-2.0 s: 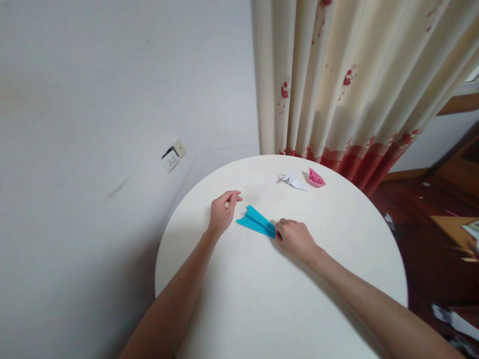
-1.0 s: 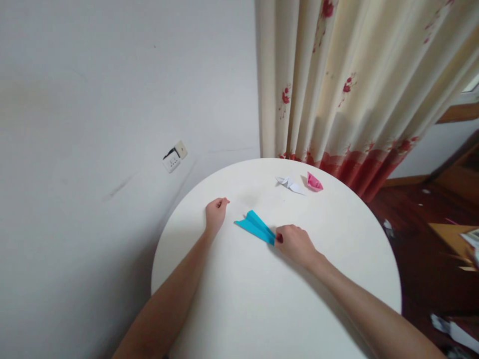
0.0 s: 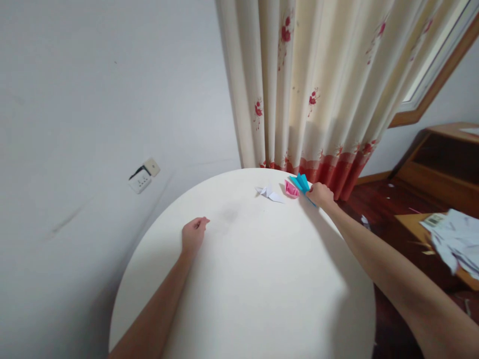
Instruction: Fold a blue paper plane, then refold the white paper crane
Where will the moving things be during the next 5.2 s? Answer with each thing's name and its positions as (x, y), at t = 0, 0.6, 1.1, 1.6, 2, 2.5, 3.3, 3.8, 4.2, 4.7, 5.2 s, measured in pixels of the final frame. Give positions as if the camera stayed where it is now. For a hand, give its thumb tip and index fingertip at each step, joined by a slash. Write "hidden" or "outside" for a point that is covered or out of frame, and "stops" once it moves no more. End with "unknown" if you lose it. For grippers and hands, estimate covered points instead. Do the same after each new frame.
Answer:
white paper crane: (268, 193) (268, 193) (268, 193) (268, 193) (268, 193) (265, 192) (249, 242) (244, 246) (242, 266) (238, 264) (243, 251)
left hand: (206, 219)/(210, 223) (220, 219)/(217, 203) (249, 249)/(248, 230) (249, 248)/(248, 231) (227, 236)/(238, 235) (231, 237)/(240, 235) (246, 251)/(244, 238) (249, 252)/(245, 240) (228, 238)/(229, 234) (230, 240)/(231, 239) (239, 246)/(237, 236)
right hand: (309, 195)/(311, 193) (308, 182)/(303, 174) (256, 247)/(254, 229) (256, 247)/(254, 229) (264, 220)/(261, 209) (263, 198)/(271, 181) (242, 232)/(250, 226) (243, 242)/(252, 248) (238, 259)/(247, 267) (236, 263)/(249, 266) (241, 247)/(245, 251)

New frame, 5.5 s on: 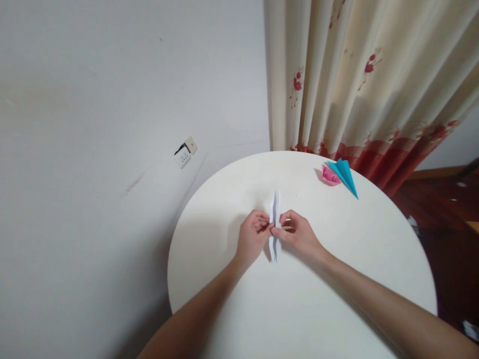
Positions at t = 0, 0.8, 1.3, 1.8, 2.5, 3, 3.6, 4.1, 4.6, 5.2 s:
right hand: (273, 228)/(282, 225) (281, 220)/(286, 215) (283, 220)/(283, 227) (283, 222)/(282, 225) (284, 221)/(281, 225) (282, 224)/(278, 229) (282, 223)/(282, 228) (280, 222)/(281, 228) (279, 225)/(278, 219) (284, 225)/(282, 227)

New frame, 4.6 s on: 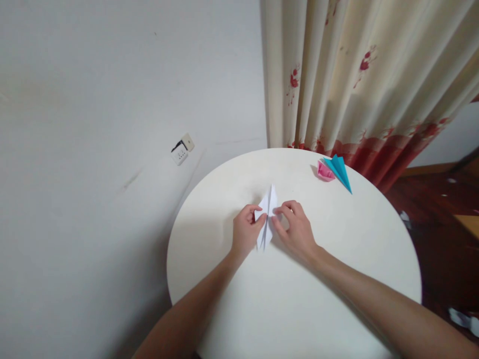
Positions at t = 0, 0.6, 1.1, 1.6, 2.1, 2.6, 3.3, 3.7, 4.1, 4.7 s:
white paper crane: (267, 214) (271, 213) (264, 216) (270, 211) (276, 209) (255, 204) (286, 193) (277, 198) (275, 201) (279, 199)
left hand: (266, 215)/(262, 213) (267, 215)/(266, 212) (265, 218)/(253, 211) (259, 215)/(260, 213) (258, 212)/(254, 214) (250, 210)/(250, 207) (265, 214)/(260, 205) (271, 217)/(276, 208) (263, 211)/(268, 210) (270, 217)/(276, 213)
right hand: (275, 219)/(274, 213) (279, 219)/(278, 221) (279, 219)/(276, 220) (286, 214)/(284, 216) (297, 203)/(297, 207) (284, 216)/(281, 205) (290, 200)/(290, 206) (282, 206)/(280, 211) (279, 207)/(279, 213) (280, 213)/(277, 211)

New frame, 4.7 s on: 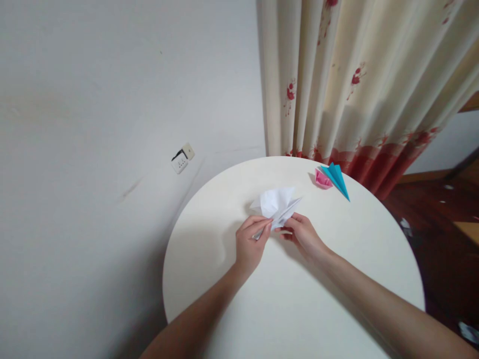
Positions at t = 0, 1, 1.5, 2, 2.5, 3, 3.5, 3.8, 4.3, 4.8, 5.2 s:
white paper crane: (278, 206) (273, 209) (269, 207) (275, 206) (261, 200) (240, 209) (219, 213) (232, 211) (221, 211) (217, 211) (217, 211)
pink origami boat: (323, 178) (323, 178) (323, 178) (323, 178) (323, 178) (323, 178) (323, 178) (323, 178) (323, 178) (317, 177) (272, 195)
left hand: (270, 225)/(275, 222) (259, 222)/(262, 224) (254, 220)/(255, 225) (255, 218)/(255, 222) (241, 213)/(245, 212) (220, 203)/(224, 205) (232, 218)/(232, 220) (234, 211)/(230, 203) (233, 213)/(230, 201) (244, 200)/(247, 194) (267, 207)/(267, 206)
right hand: (280, 221)/(276, 219) (278, 217)/(278, 222) (275, 217)/(278, 232) (282, 218)/(282, 230) (278, 218)/(279, 230) (266, 234)/(268, 239) (265, 238)/(271, 245) (267, 237)/(272, 244) (302, 197)/(300, 190) (322, 185)/(317, 186) (283, 211)/(274, 210)

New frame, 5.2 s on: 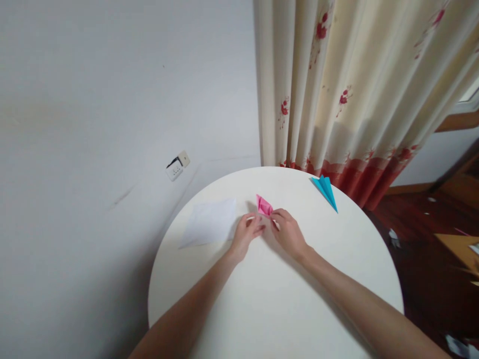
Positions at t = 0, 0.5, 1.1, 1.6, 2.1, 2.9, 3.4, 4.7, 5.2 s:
pink origami boat: (264, 206) (257, 228) (264, 233) (259, 231) (263, 232) (253, 225) (261, 231) (259, 228) (257, 223)
left hand: (259, 218)/(259, 217) (254, 222)/(254, 235) (259, 227)/(258, 225) (254, 225)/(257, 224) (254, 226)/(258, 226) (255, 223)/(257, 222) (255, 225)/(255, 222) (254, 228)/(259, 224) (250, 220)/(251, 222)
right hand: (274, 222)/(266, 221) (264, 226)/(266, 224) (269, 228)/(270, 238) (262, 231)/(263, 236) (270, 227)/(269, 237) (262, 230)/(262, 230) (263, 228)/(264, 235) (268, 236)/(261, 236) (273, 235)/(267, 235)

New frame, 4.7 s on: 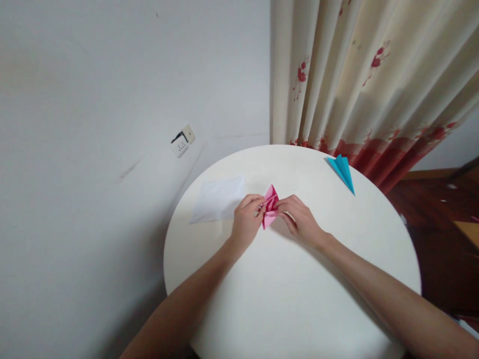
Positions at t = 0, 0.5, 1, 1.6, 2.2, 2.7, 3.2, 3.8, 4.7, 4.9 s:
pink origami boat: (270, 206) (268, 202) (265, 203) (261, 205) (269, 208) (278, 208) (274, 213) (275, 213) (278, 193) (279, 193)
left hand: (264, 206)/(270, 203) (261, 198)/(261, 200) (254, 193)/(254, 196) (252, 194)/(244, 186) (263, 201)/(253, 200) (271, 207)/(276, 203) (270, 207)/(271, 209) (272, 209)/(275, 209) (261, 196)/(264, 195) (267, 202)/(265, 202)
right hand: (280, 215)/(273, 214) (286, 214)/(280, 214) (282, 219)/(275, 217) (281, 223)/(269, 218) (273, 215)/(272, 216) (276, 209)/(277, 219) (281, 211)/(280, 197) (284, 204)/(279, 216) (295, 192)/(291, 201) (298, 191)/(292, 201)

